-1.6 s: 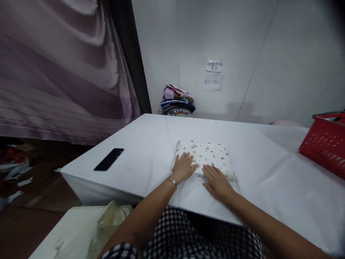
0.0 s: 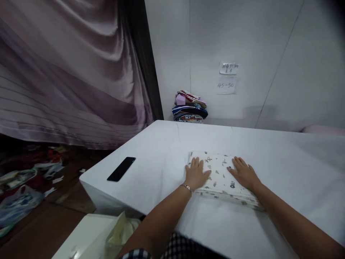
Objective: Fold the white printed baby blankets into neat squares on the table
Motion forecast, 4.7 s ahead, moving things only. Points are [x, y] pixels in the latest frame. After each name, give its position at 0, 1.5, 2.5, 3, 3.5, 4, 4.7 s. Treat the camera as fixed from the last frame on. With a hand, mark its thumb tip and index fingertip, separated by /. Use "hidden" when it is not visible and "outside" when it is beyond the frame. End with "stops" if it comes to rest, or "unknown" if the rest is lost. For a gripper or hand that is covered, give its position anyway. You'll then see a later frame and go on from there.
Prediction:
white printed baby blanket: [222, 175] [221, 175] [235, 174] [232, 172] [230, 171] [229, 175] [229, 176]
left hand: [210, 171]/[203, 161] [195, 178]/[186, 174] [197, 166]/[195, 156] [193, 161]/[196, 159] [228, 176]/[226, 166] stops

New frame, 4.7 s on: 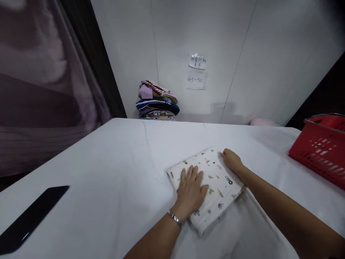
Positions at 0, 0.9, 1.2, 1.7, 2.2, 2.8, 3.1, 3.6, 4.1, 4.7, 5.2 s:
right hand: [222, 153]/[223, 156] [214, 149]/[217, 152] [220, 154]/[222, 156] [231, 164]/[233, 166] [229, 162]/[233, 165] [235, 168]/[238, 170] [242, 173]/[244, 173] [241, 173]/[243, 173] [242, 172]/[245, 176] [243, 172]/[242, 174] [236, 176]/[234, 167]

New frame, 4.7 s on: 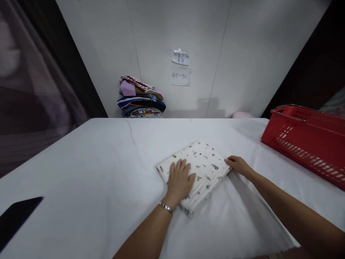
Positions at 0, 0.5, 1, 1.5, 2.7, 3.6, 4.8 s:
left hand: [194, 174]/[191, 165] [193, 174]/[191, 167] [178, 167]/[172, 158] [169, 151]/[165, 146] [155, 189]/[161, 179] [167, 204]/[165, 197] [165, 204]/[168, 207]
right hand: [225, 159]/[225, 161] [219, 164]/[218, 156] [222, 162]/[221, 157] [221, 180]/[223, 165] [226, 192]/[223, 187] [200, 199]/[194, 194] [171, 207]/[170, 203]

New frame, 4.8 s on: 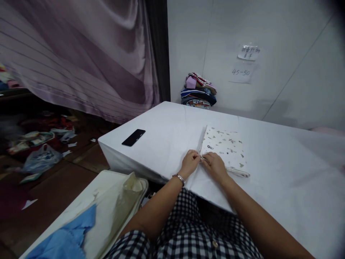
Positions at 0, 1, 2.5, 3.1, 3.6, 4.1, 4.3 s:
left hand: [198, 157]/[200, 159] [196, 159]/[198, 159] [199, 159]/[201, 161] [199, 154]/[199, 161] [199, 155]/[198, 161] [206, 159]/[208, 158] [210, 162]/[211, 161]
right hand: [202, 159]/[202, 159] [201, 160]/[202, 160] [203, 159]/[202, 160] [216, 167]/[210, 161] [249, 177]/[243, 171] [226, 166]/[222, 165] [226, 166]/[222, 165]

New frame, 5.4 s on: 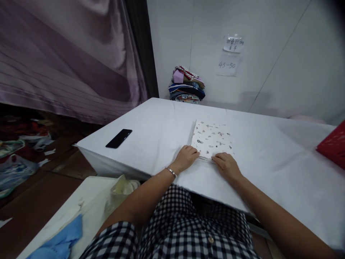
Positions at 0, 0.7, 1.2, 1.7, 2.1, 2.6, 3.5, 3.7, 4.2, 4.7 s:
left hand: [198, 155]/[199, 156] [197, 155]/[199, 156] [194, 156]/[198, 156] [208, 168]/[212, 156] [208, 169]/[211, 155] [208, 167]/[210, 155] [207, 166]/[210, 153] [206, 166]/[210, 153] [206, 167]/[210, 154] [199, 159]/[201, 153]
right hand: [216, 160]/[211, 159] [216, 160]/[211, 158] [219, 163]/[212, 158] [219, 164]/[212, 158] [204, 146]/[200, 139] [193, 140]/[192, 131] [190, 129]/[193, 123] [190, 129]/[193, 123] [225, 134]/[228, 133] [226, 154]/[231, 146]

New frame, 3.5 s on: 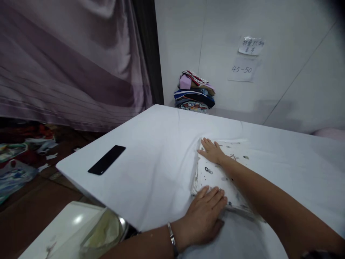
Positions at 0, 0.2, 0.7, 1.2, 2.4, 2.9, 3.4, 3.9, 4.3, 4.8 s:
white printed baby blanket: [226, 172] [223, 171] [230, 173] [230, 178] [247, 180] [254, 181] [256, 181] [261, 186] stops
left hand: [226, 225]/[230, 200] [224, 224]/[230, 200] [224, 225]/[230, 202] [213, 208]/[216, 196] [210, 154]/[208, 151] [219, 180]/[212, 183] [217, 180]/[211, 182] [233, 194]/[234, 191] [233, 192]/[232, 191] [232, 190]/[232, 193]
right hand: [198, 150]/[201, 140] [198, 150]/[201, 140] [247, 162]/[250, 159] [256, 203]/[259, 184] [247, 226]/[240, 206] [286, 233]/[279, 209] [282, 231]/[275, 208] [265, 208]/[254, 198] [267, 208]/[258, 201] [264, 205]/[256, 199]

